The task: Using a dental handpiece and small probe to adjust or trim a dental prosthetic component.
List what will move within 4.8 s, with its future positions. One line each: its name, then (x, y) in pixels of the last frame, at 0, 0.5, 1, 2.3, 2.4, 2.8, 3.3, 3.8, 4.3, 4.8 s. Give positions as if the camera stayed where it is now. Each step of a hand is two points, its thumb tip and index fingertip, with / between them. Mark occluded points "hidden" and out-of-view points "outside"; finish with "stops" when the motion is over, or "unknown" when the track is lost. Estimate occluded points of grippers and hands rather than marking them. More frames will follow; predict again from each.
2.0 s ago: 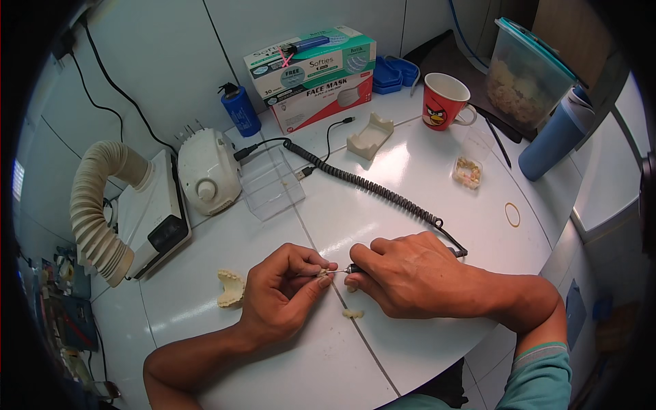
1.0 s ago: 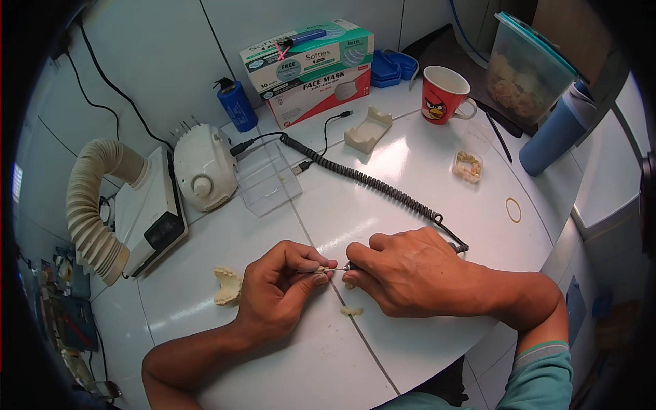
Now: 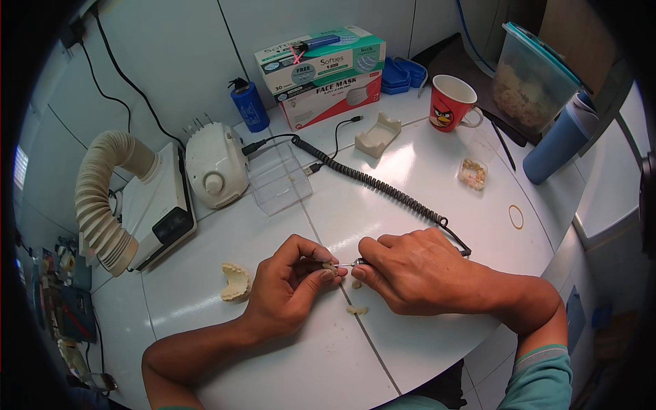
left hand: (327, 272)/(326, 261) (327, 271)/(325, 260) (327, 274)/(326, 265) (326, 277)/(327, 271) stops

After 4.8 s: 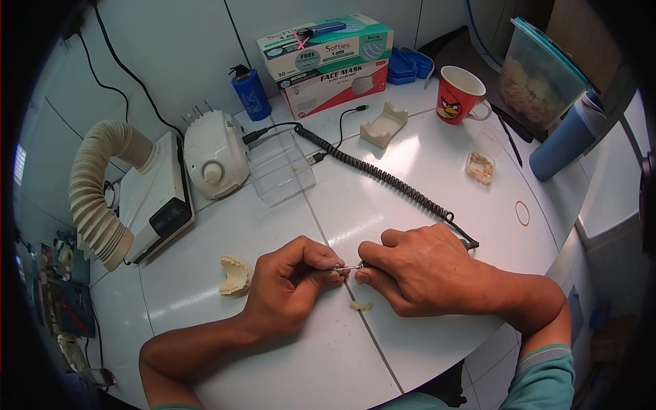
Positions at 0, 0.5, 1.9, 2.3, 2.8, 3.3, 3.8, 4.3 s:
dental handpiece with coiled cord: (363, 264) (364, 259) (381, 196) (377, 179) (381, 180) (364, 214) (358, 221) (359, 221)
small dental prosthetic bridge: (336, 269) (335, 266) (335, 242) (341, 231) (340, 227) (332, 224) stops
left hand: (326, 275)/(330, 269) (328, 271)/(324, 265) (337, 253)/(328, 238) (342, 241)/(340, 221) (345, 239)/(344, 218) (338, 236)/(334, 217) (334, 237)/(330, 218) (338, 238)/(333, 223)
right hand: (365, 275)/(385, 266) (366, 268)/(388, 263) (370, 205)/(389, 204) (369, 189)/(385, 181) (380, 189)/(390, 183) (360, 221)/(379, 217) (354, 229)/(373, 221) (358, 229)/(375, 223)

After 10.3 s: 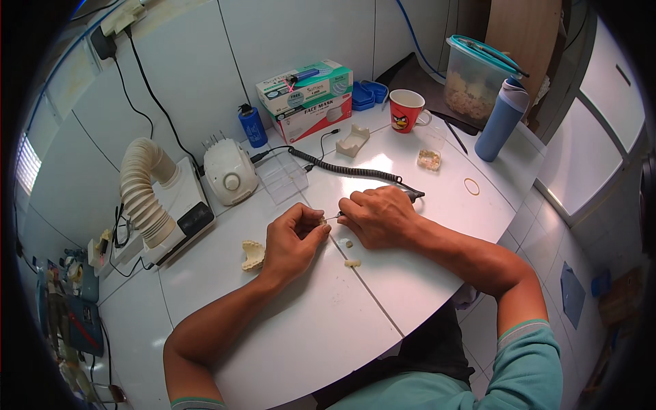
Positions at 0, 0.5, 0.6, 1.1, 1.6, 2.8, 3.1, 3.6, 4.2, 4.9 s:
dental handpiece with coiled cord: (342, 214) (342, 215) (343, 215) (348, 217) (347, 217) (347, 220) (346, 221) (345, 220) (345, 220) (348, 202)
right hand: (341, 221)/(354, 214) (343, 221)/(356, 215) (344, 222)/(357, 215) (347, 222)/(361, 216) (347, 223)/(362, 218) (347, 225)/(361, 221) (346, 225)/(360, 221) (343, 225)/(359, 221) (347, 225)/(360, 221) (344, 203)/(361, 205)

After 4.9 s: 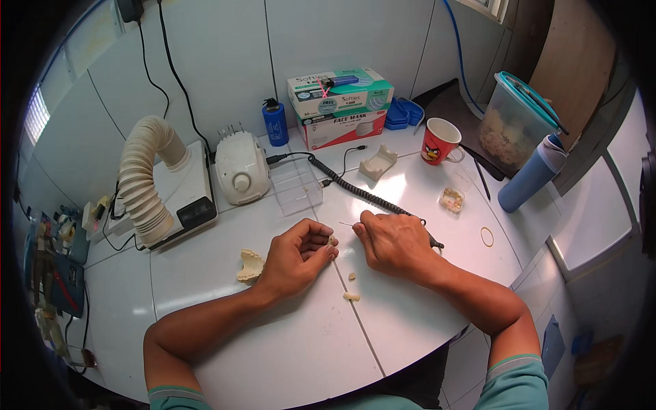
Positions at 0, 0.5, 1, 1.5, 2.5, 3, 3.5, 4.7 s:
dental handpiece with coiled cord: (359, 227) (354, 214) (364, 234) (358, 252) (362, 260) (360, 259) (360, 259) hidden
small dental prosthetic bridge: (333, 241) (326, 227) (330, 246) (331, 257) (334, 264) stops
left hand: (329, 248)/(328, 235) (324, 233)/(322, 221) (335, 254)/(331, 238) (340, 270)/(329, 252) (337, 279)/(333, 255) stops
right hand: (355, 227)/(371, 232) (352, 214)/(364, 224) (363, 235)/(380, 240) (358, 255)/(376, 254) (359, 265)/(378, 260) stops

